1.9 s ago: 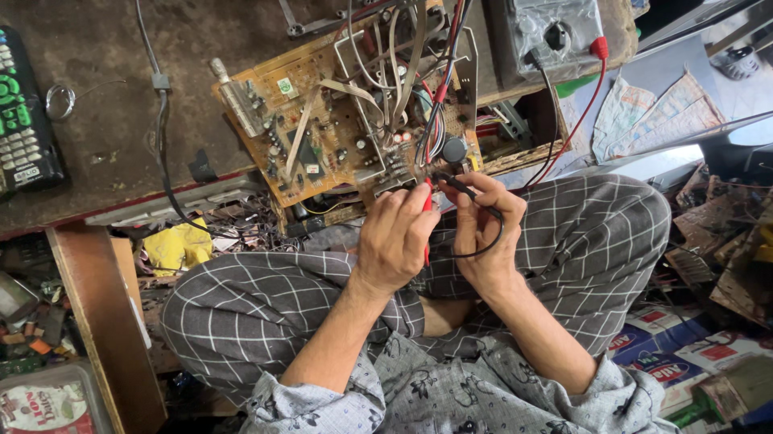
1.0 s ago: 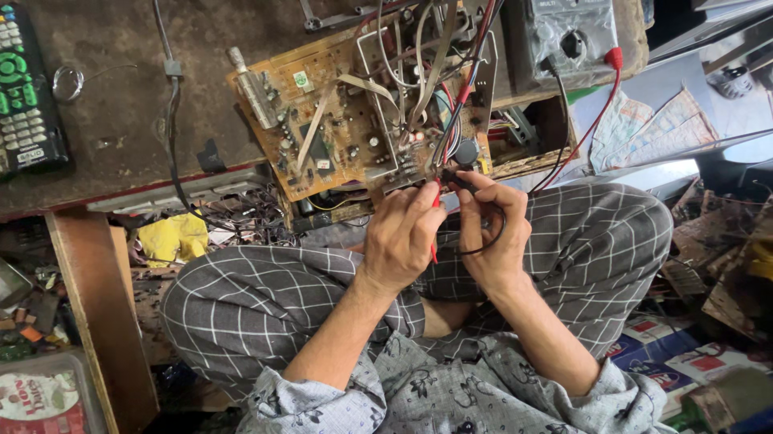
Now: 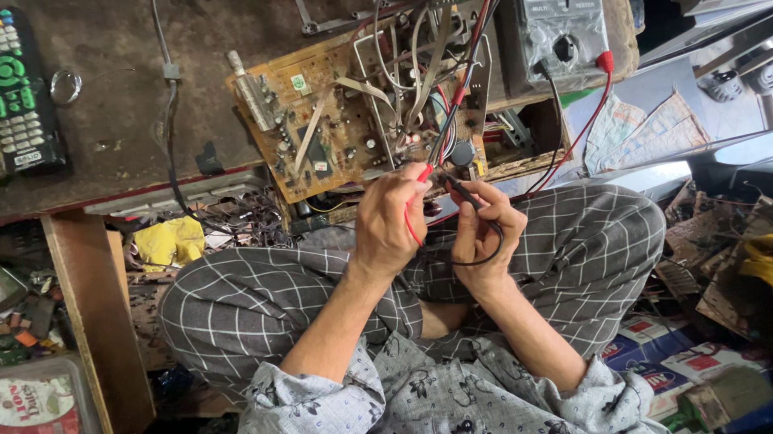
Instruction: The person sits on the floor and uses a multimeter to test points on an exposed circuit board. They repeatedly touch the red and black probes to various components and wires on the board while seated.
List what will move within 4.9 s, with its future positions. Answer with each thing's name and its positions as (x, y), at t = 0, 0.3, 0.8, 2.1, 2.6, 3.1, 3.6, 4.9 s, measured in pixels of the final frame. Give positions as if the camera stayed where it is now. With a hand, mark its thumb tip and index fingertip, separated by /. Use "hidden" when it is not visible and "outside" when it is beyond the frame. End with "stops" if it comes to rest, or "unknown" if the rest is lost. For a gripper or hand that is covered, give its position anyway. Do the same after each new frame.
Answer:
red multimeter probe: (424, 176) (424, 175) (426, 176) (424, 176) (425, 187) (430, 189) stops
left hand: (424, 182)/(416, 181) (424, 183)/(416, 180) (425, 184)/(419, 181) (423, 185)/(418, 181) (424, 196)/(413, 193) (427, 202)/(424, 197) stops
right hand: (466, 205)/(489, 208) (465, 204)/(489, 206) (471, 201)/(493, 199) (460, 193)/(476, 188) (470, 204)/(489, 201) (476, 200)/(496, 195) (470, 198)/(486, 194) (474, 193)/(491, 186)

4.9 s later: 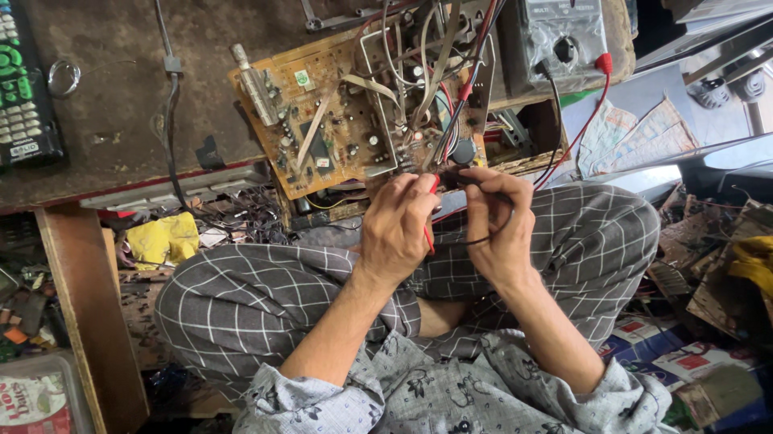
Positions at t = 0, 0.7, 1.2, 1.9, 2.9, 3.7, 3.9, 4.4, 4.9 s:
left hand: (433, 199)/(430, 193) (431, 183)/(422, 181) (433, 180)/(424, 175) (432, 184)/(424, 177) (429, 186)/(419, 179) (430, 193)/(421, 188) stops
right hand: (474, 191)/(492, 184) (474, 202)/(493, 195) (478, 199)/(496, 193) (473, 190)/(487, 184) (474, 205)/(499, 205) (474, 205)/(501, 206) (473, 200)/(495, 199) (467, 192)/(484, 190) (476, 194)/(495, 188)

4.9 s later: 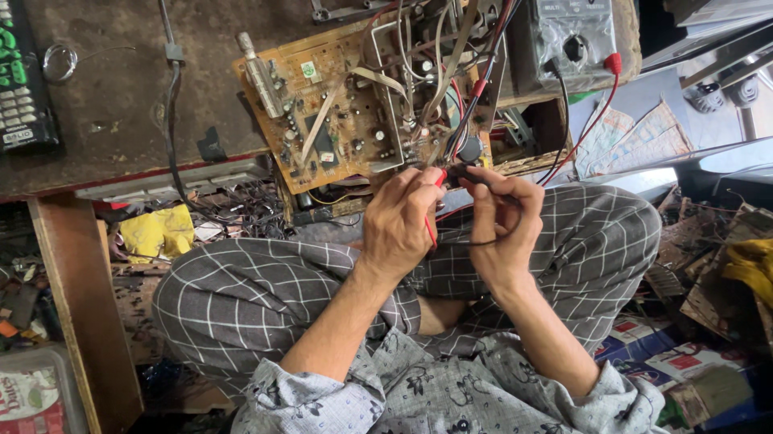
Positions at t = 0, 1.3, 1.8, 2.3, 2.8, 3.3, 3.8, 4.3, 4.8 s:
black multimeter probe: (471, 178) (480, 183) (481, 183) (480, 183) (483, 181) (538, 182) (479, 184) (475, 180) (474, 175)
left hand: (437, 191)/(434, 185) (439, 179)/(429, 176) stops
right hand: (483, 191)/(503, 185) (489, 197)/(509, 190) (490, 195)/(508, 191) (487, 193)/(505, 192) (486, 193)/(502, 193) (559, 189)/(584, 188) (485, 194)/(503, 195) (479, 188)/(490, 188) (484, 182)/(500, 180)

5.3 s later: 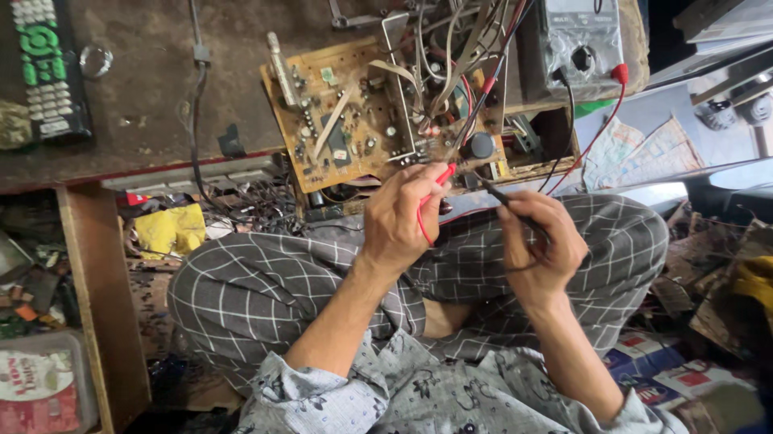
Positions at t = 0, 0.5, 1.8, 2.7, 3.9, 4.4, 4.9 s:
red multimeter probe: (443, 177) (431, 177) (405, 163) (447, 163) (447, 155) (454, 158) (450, 163)
black multimeter probe: (499, 197) (490, 199) (490, 192) (488, 175) (484, 161) (495, 170) (493, 169)
left hand: (444, 182)/(431, 181) (430, 182)/(411, 181) (401, 173)/(396, 160) (448, 171)/(450, 162) (450, 176)/(453, 156) (457, 171)/(455, 158) (457, 161)/(456, 146)
right hand: (509, 205)/(521, 203) (499, 211)/(516, 208) (484, 193)/(494, 187) (490, 184)/(501, 181) (479, 171)/(484, 162) (494, 182)/(504, 177) (493, 184)/(502, 179)

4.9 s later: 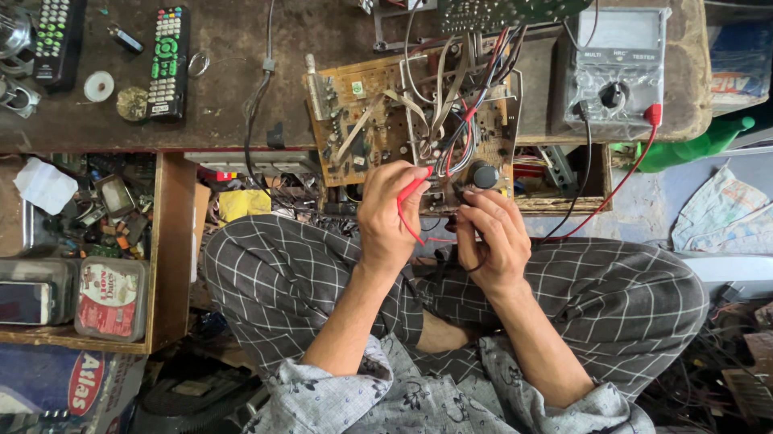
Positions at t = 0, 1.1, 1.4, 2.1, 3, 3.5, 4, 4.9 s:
red multimeter probe: (415, 183) (417, 191) (420, 191) (425, 189) (425, 181) (413, 184) (399, 200) (407, 196)
left hand: (426, 183)/(420, 168) (426, 190)/(424, 181) (425, 192)/(426, 183) (425, 194)/(429, 181) (419, 194)/(424, 180) (416, 189)/(411, 182) (411, 198)/(402, 192) (413, 200)/(404, 196)
right hand: (463, 211)/(466, 207) (470, 213)/(474, 212) (468, 214)/(470, 212) (463, 213)/(464, 209) (459, 208)/(455, 204) (460, 209)/(461, 207) (470, 214)/(481, 214) (469, 208)/(478, 211)

